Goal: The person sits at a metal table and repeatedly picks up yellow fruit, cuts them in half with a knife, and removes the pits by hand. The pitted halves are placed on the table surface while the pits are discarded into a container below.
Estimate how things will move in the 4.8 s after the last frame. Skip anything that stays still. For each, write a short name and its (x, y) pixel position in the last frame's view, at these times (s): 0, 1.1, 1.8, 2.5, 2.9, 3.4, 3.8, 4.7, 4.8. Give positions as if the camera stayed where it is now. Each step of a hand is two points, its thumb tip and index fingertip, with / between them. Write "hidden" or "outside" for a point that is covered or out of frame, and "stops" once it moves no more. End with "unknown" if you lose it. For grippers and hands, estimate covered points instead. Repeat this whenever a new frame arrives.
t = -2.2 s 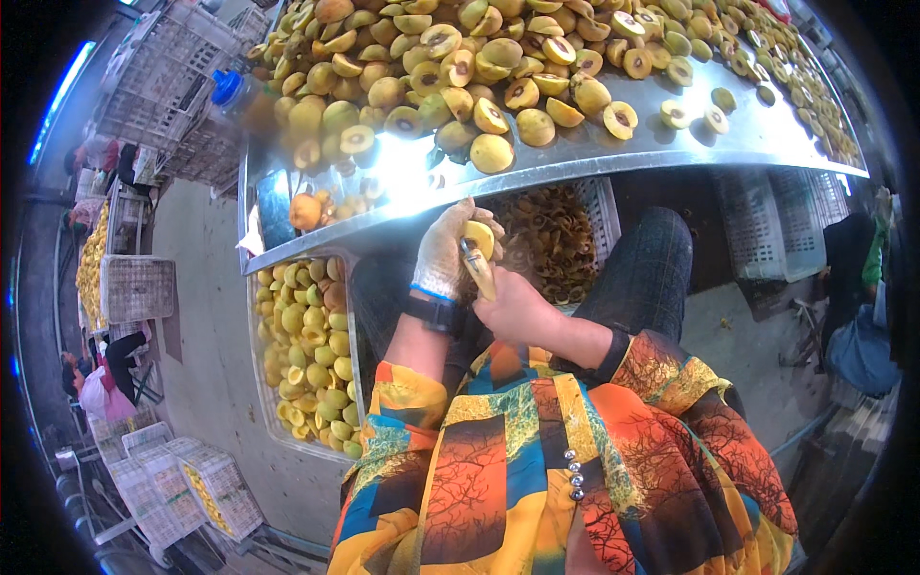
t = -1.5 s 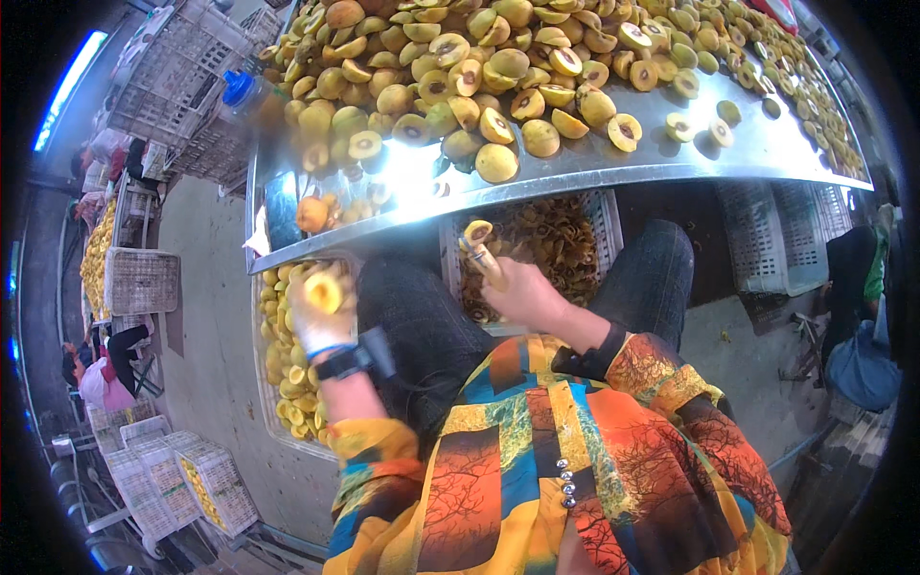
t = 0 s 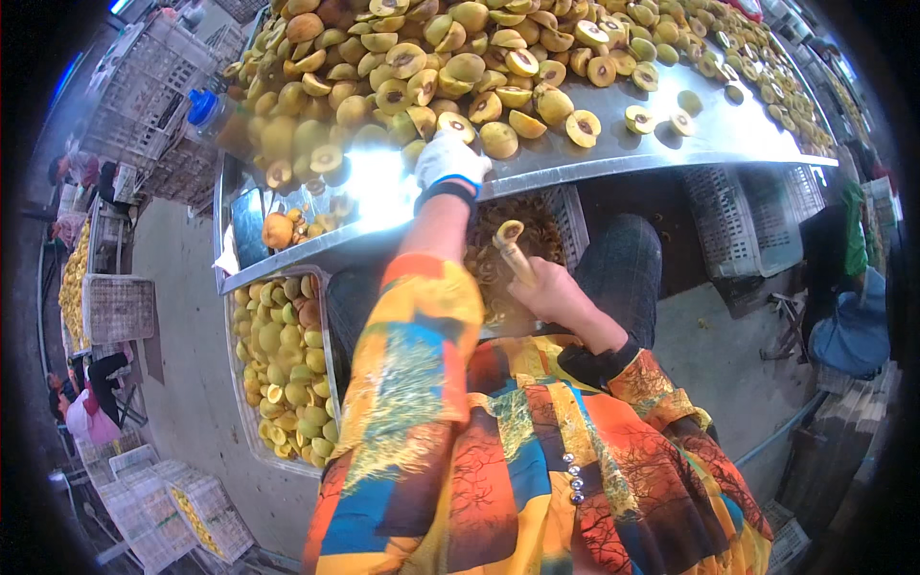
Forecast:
wooden-handled pitting knife: (515, 257) (498, 234) (451, 260) (450, 289) (447, 285) (445, 286) hidden hidden hidden
yellow peach half: hidden (445, 259) (420, 256) (427, 268) (434, 259) (440, 259) (322, 283) hidden hidden
yellow peach half: (415, 152) (415, 152) (415, 152) (415, 152) (415, 152) (415, 152) (415, 152) (405, 171) (404, 174)
left hand: (488, 162)/(449, 146) (407, 229)/(454, 235) (386, 236)/(412, 228) (414, 226)/(439, 244) (415, 228)/(431, 234) (424, 225)/(443, 234) (296, 262)/(321, 258) (436, 157)/(398, 146) (399, 153)/(399, 160)
right hand: (513, 285)/(528, 278) (479, 257)/(485, 246) (455, 288)/(476, 276) (462, 312)/(472, 300) (450, 311)/(460, 302) (445, 322)/(449, 317) (451, 315)/(455, 312) (475, 292)/(489, 279) (472, 280)/(491, 270)

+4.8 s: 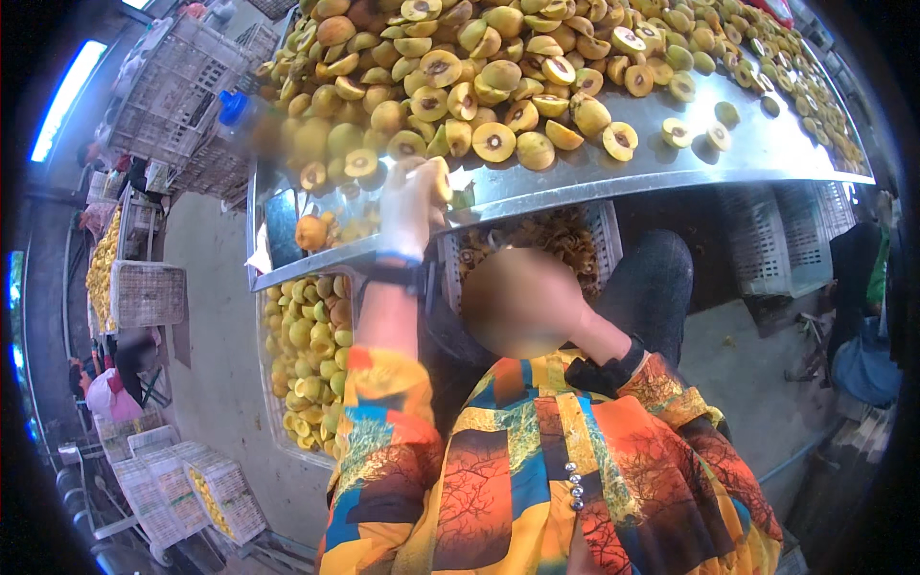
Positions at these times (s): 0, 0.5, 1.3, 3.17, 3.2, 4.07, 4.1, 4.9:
wooden-handled pitting knife: hidden (503, 254) (483, 263) (472, 301) (473, 298) (469, 297) stops
yellow peach half: (438, 181) (446, 250) (447, 255) (466, 279) (467, 275) (461, 263) (459, 268) (451, 272)
left hand: (434, 161)/(434, 167) (393, 227)/(448, 221) (411, 236)/(440, 224) (455, 248)/(465, 256) (457, 246)/(466, 255) (440, 241)/(455, 247) (445, 240)/(459, 245) (429, 237)/(444, 250)
right hand: (505, 291)/(524, 281) (488, 279)/(508, 262) (487, 291)/(508, 278) (481, 332)/(481, 332) (481, 332)/(480, 330) (462, 333)/(466, 330) (463, 333)/(465, 329) (468, 334)/(474, 329)

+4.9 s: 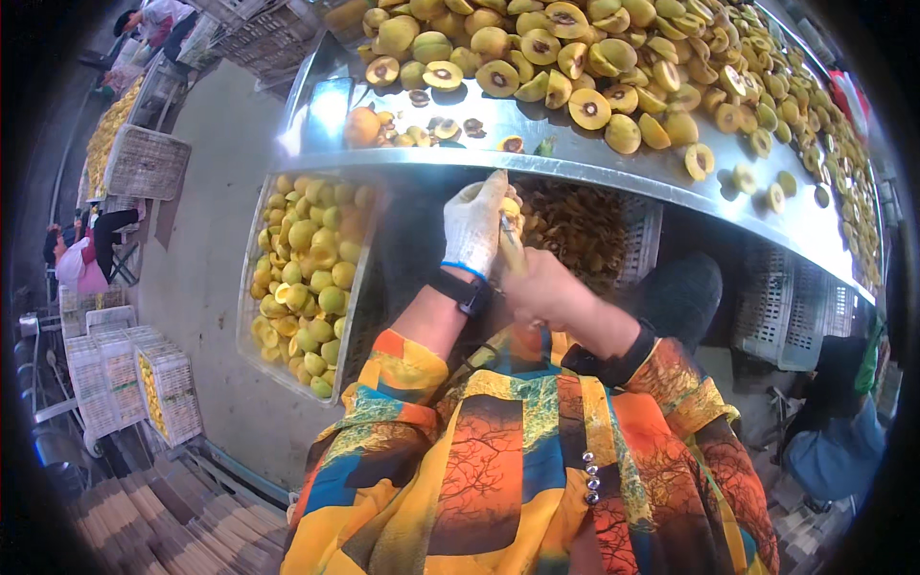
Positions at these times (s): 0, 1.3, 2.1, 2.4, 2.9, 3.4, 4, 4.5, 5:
wooden-handled pitting knife: (512, 247) (540, 240) (571, 237) (562, 240) (590, 168) (545, 206) (536, 232) stops
yellow peach half: (443, 75) (443, 75) (443, 75) (477, 94) (569, 161) (533, 183) (534, 198) (529, 188) (538, 199)
yellow peach half: (497, 78) (497, 78) (497, 78) (497, 78) (515, 117) stops
left hand: (500, 173)/(509, 191) (286, 262)/(272, 270) (520, 153)/(507, 130) (457, 84)/(436, 75) (557, 201)/(561, 130) (495, 145)/(525, 156) (521, 149)/(536, 177) (503, 147)/(519, 163) (531, 151)/(545, 172)
right hand: (505, 285)/(509, 282) (541, 262)/(552, 250) (583, 263)/(588, 253) (569, 266)/(581, 258) (567, 170)/(558, 160) (536, 233)/(561, 229) (538, 257)/(551, 251) (521, 250)/(529, 241) (517, 263)/(514, 260)

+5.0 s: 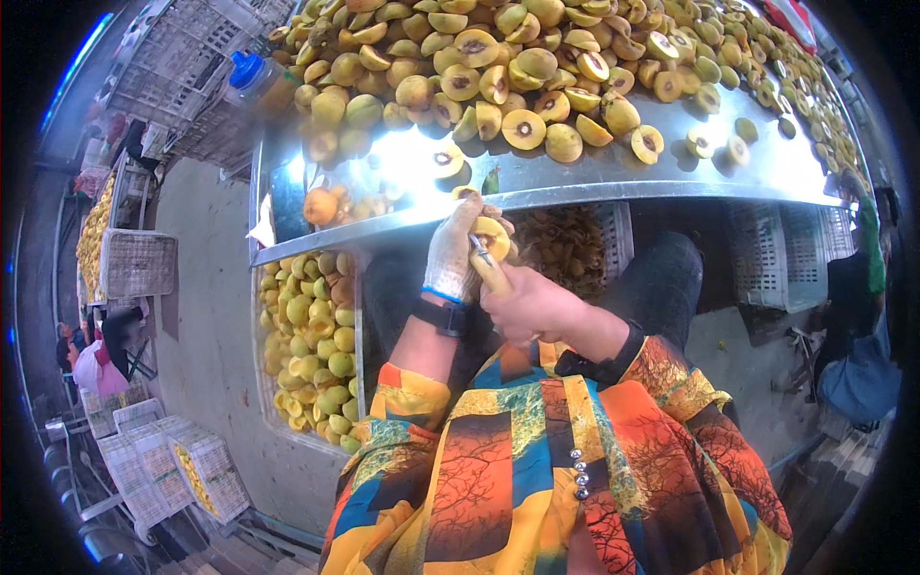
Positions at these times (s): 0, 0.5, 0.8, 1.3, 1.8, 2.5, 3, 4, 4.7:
wooden-handled pitting knife: (489, 269) (524, 275) (516, 262) (533, 205) (491, 255) (494, 272) (499, 274) (512, 259) (540, 195)
yellow peach half: (444, 160) (444, 160) (452, 156) (492, 221) (466, 242) (468, 247) (494, 235) hidden hidden
yellow peach half: (464, 125) (464, 125) (464, 125) (464, 125) (464, 125) (464, 125) (464, 125) (464, 125) (510, 199)
left hand: (472, 193)/(492, 208) (318, 273)/(292, 269) (465, 170)/(438, 145) (506, 236)/(480, 170) (415, 203)/(452, 206) (443, 190)/(475, 210) (477, 195)/(490, 206) (354, 202)/(337, 200) (489, 222)/(504, 186)
right hand: (484, 303)/(481, 301) (524, 292)/(536, 272) (513, 281)/(521, 252) (505, 220)/(501, 218) (497, 284)/(515, 271) (497, 299)/(511, 288) (493, 297)/(502, 293) (520, 278)/(527, 260) (523, 212)/(518, 213)

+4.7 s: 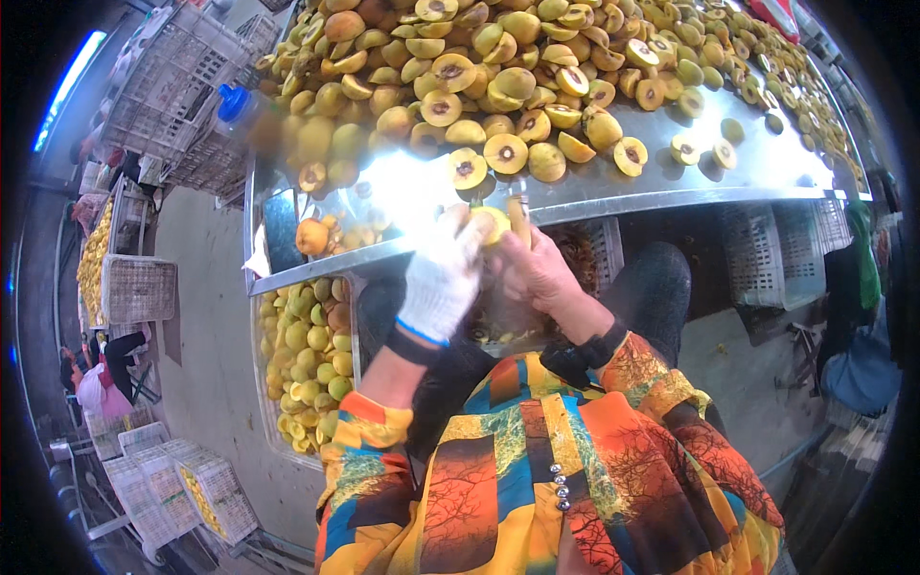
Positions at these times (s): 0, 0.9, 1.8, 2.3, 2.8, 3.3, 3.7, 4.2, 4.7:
wooden-handled pitting knife: (519, 218) (507, 248) (479, 270) (471, 288) (470, 288) (446, 307) (502, 299) (513, 286) (540, 235)
yellow peach half: (489, 226) (479, 283) (457, 256) (458, 252) (467, 261) (427, 273) hidden hidden hidden
yellow peach half: (467, 168) (467, 168) (467, 168) (467, 168) (467, 168) (467, 168) (467, 168) (495, 176) (522, 183)
left hand: (470, 248)/(482, 213) (435, 230)/(483, 242) (405, 242)/(446, 230) (441, 230)/(459, 234) (450, 226)/(463, 230) (391, 241)/(421, 249) (273, 351)/(268, 354) (476, 172)/(446, 146) (490, 170)/(474, 170)
right hand: (502, 237)/(500, 237) (491, 282)/(505, 245) (479, 301)/(501, 291) (475, 307)/(473, 291) (466, 318)/(473, 316) (445, 338)/(446, 331) (515, 320)/(511, 311) (508, 306)/(521, 292) (521, 253)/(538, 223)

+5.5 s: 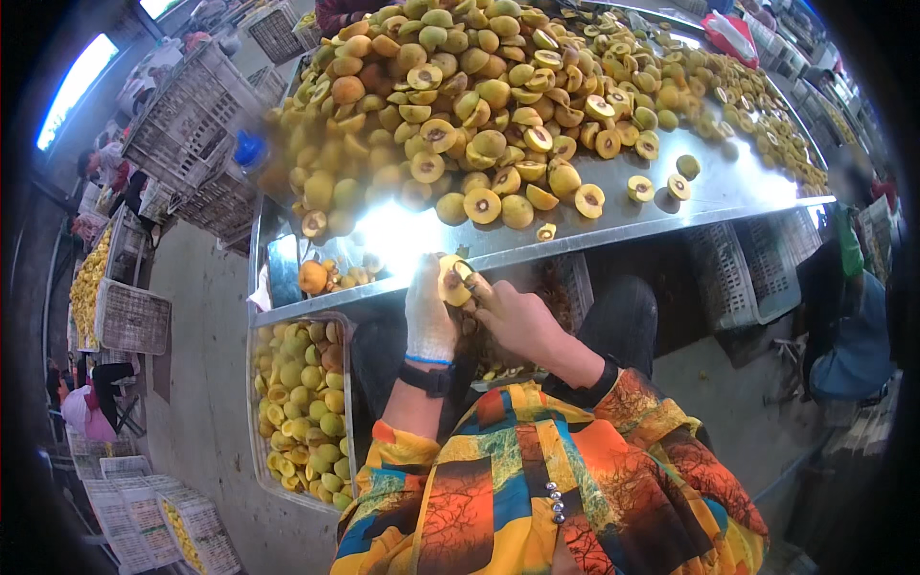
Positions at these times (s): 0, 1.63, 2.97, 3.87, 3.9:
wooden-handled pitting knife: (477, 287) (468, 322) (461, 295) (458, 325) (457, 328)
yellow peach half: (454, 280) (387, 316) hidden hidden hidden
yellow peach half: (451, 208) (451, 208) (443, 282) (449, 296) (448, 299)
left hand: (425, 259)/(447, 256) (367, 294)/(389, 299) (413, 257)/(436, 256) (428, 267)/(444, 277) (430, 268)/(446, 279)
right hand: (480, 313)/(501, 303) (469, 357)/(470, 352) (470, 319)/(482, 309) (459, 348)/(464, 343) (459, 351)/(463, 348)

